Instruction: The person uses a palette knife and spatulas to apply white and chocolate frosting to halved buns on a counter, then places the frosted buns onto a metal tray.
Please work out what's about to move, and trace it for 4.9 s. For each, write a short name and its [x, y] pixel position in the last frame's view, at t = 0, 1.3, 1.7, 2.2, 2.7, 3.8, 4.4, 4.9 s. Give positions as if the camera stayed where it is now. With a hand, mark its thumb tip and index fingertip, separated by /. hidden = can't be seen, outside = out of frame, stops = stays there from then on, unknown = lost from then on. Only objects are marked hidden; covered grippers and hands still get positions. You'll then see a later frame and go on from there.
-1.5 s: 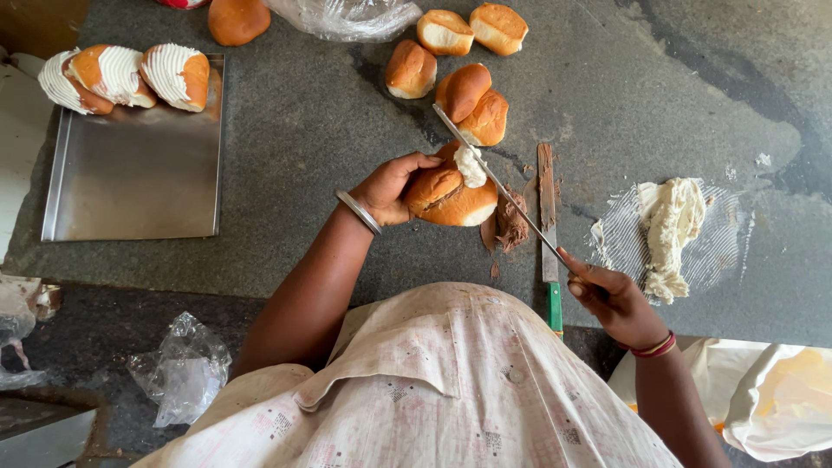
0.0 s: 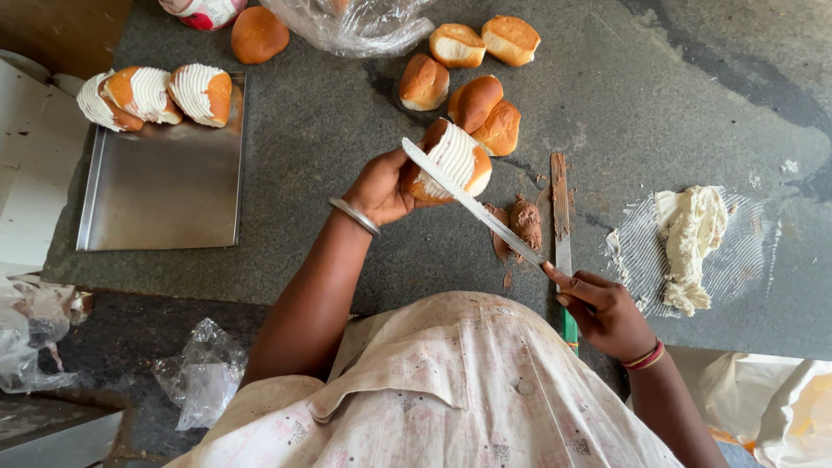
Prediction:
bread bun: [449, 162] [386, 195] [360, 181] [241, 181] [194, 186] [136, 183] stops
bread bun: [476, 101] [476, 101] [476, 101] [476, 101] [476, 101] [476, 101] [487, 109] [434, 182]
wooden-handled palette knife: [501, 229] [740, 271] hidden hidden hidden [768, 277] stops
left hand: [413, 147]/[439, 151] [364, 174]/[392, 165] [315, 207]/[303, 193] [169, 205]/[162, 203] [112, 209]/[123, 211] [296, 217]/[300, 170] [344, 208]/[338, 184] [368, 229]/[360, 206]
right hand: [561, 301]/[548, 268] [738, 282]/[749, 267] [359, 232]/[348, 212] [166, 180]/[160, 169] [102, 156]/[116, 148] [335, 202]/[342, 185] [472, 123]/[509, 97] [453, 183]/[462, 145]

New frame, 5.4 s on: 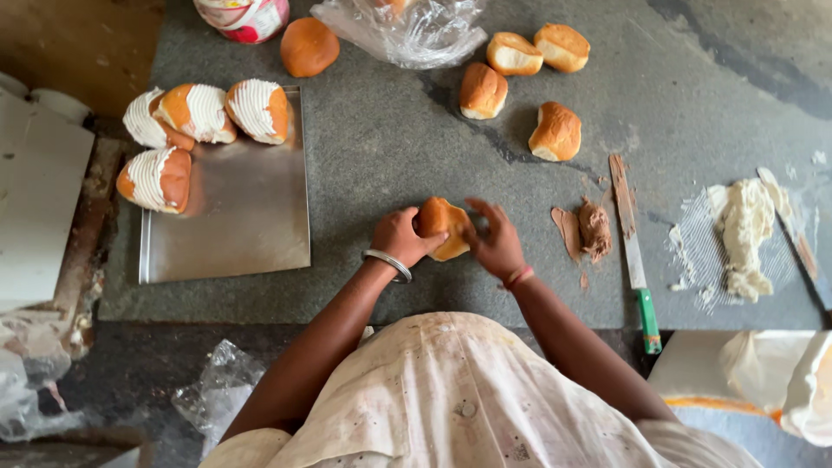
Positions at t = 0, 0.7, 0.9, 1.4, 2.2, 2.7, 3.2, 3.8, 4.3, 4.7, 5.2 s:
bread bun: [443, 227] [470, 263] [476, 269] [511, 256] [525, 251] [520, 245] [510, 234] [519, 174] [488, 160] [475, 149] [487, 159]
green-handled spatula knife: [633, 254] [633, 254] [633, 254] [666, 273] [638, 366] [709, 322] [660, 344] [593, 250] [554, 232] [538, 230] [665, 281]
left hand: [445, 237]/[421, 216] [460, 257]/[482, 242] [467, 259]/[490, 247] [504, 257]/[513, 237] [522, 248]/[532, 229] [517, 235]/[530, 223] [503, 224]/[519, 209] [513, 173]/[524, 150] [484, 158]/[488, 139] [468, 138]/[474, 126] [457, 142]/[486, 134]
right hand: [463, 229]/[469, 203] [491, 283]/[511, 256] [608, 306]/[638, 296] [673, 319]/[667, 320] [650, 416]/[631, 436] [694, 388]/[657, 396] [663, 392]/[639, 411] [604, 319]/[587, 304] [580, 300]/[584, 255] [575, 313]/[562, 263] [661, 371]/[654, 328]

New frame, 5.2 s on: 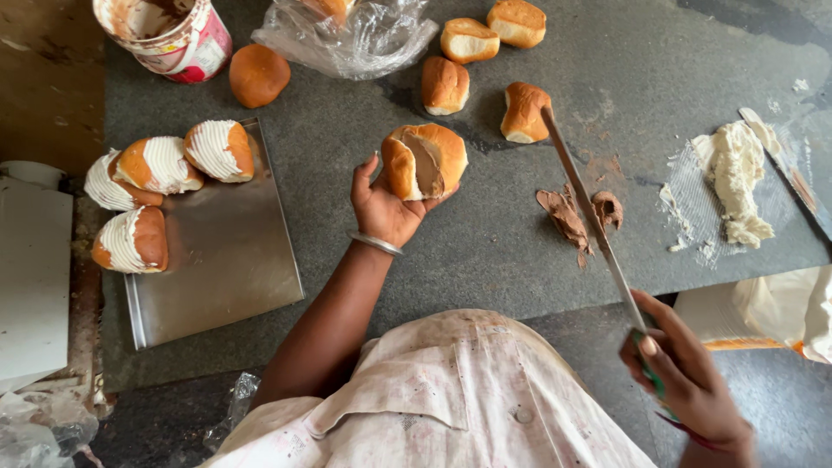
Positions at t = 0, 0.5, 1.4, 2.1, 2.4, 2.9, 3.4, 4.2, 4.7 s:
bread bun: [424, 161] [472, 185] [495, 206] [484, 208] [496, 208] [476, 219] [480, 226] [505, 224] [434, 236]
wooden-handled palette knife: [798, 186] [798, 186] [798, 186] [798, 186] [795, 205] [778, 203] [800, 201] [776, 279] [495, 205]
green-handled spatula knife: [607, 254] [614, 260] [605, 272] [603, 262] stops
left hand: [377, 157]/[411, 139] [465, 187]/[462, 154] [486, 199]/[488, 183] [470, 200]/[480, 189] [483, 199]/[491, 186] [461, 215]/[470, 202] [466, 219]/[475, 207] [482, 209]/[500, 197] [407, 207]/[439, 207]
right hand: [626, 342]/[614, 299] [608, 315]/[592, 311] [620, 318]/[622, 325] [619, 313]/[638, 275] [815, 259]/[827, 247] [783, 253]/[776, 254] [806, 244]/[790, 265] [773, 338]/[744, 344] [545, 264]/[542, 239]

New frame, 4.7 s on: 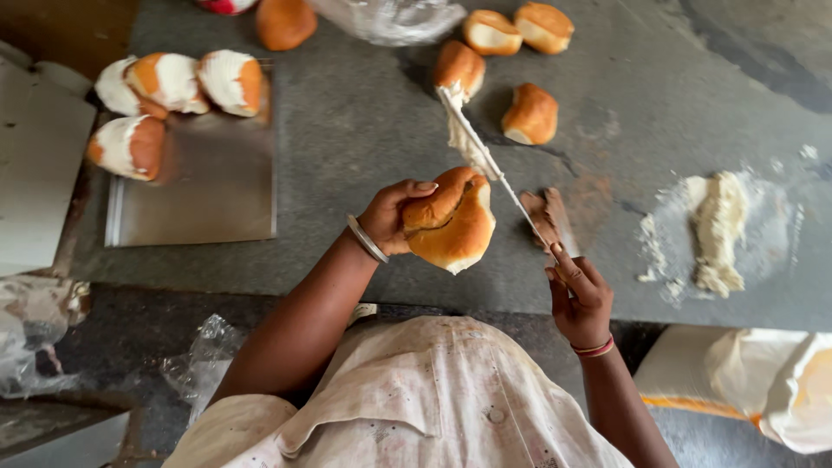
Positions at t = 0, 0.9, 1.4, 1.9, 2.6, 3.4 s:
bread bun: [450, 218] [365, 192] [373, 213] [379, 208] [373, 152] [313, 187]
wooden-handled palette knife: [517, 202] [515, 204] [451, 190] [421, 215] [388, 206] [433, 177]
left hand: [430, 183]/[461, 191] [338, 159]/[372, 157] [352, 178]/[402, 177] [357, 181]/[398, 173] [337, 143]/[365, 129] [275, 158]/[312, 149]
right hand: [551, 273]/[555, 247] [571, 289]/[561, 260] [515, 284]/[509, 243] [503, 290]/[490, 255] [474, 290]/[460, 255] [502, 274]/[488, 239]

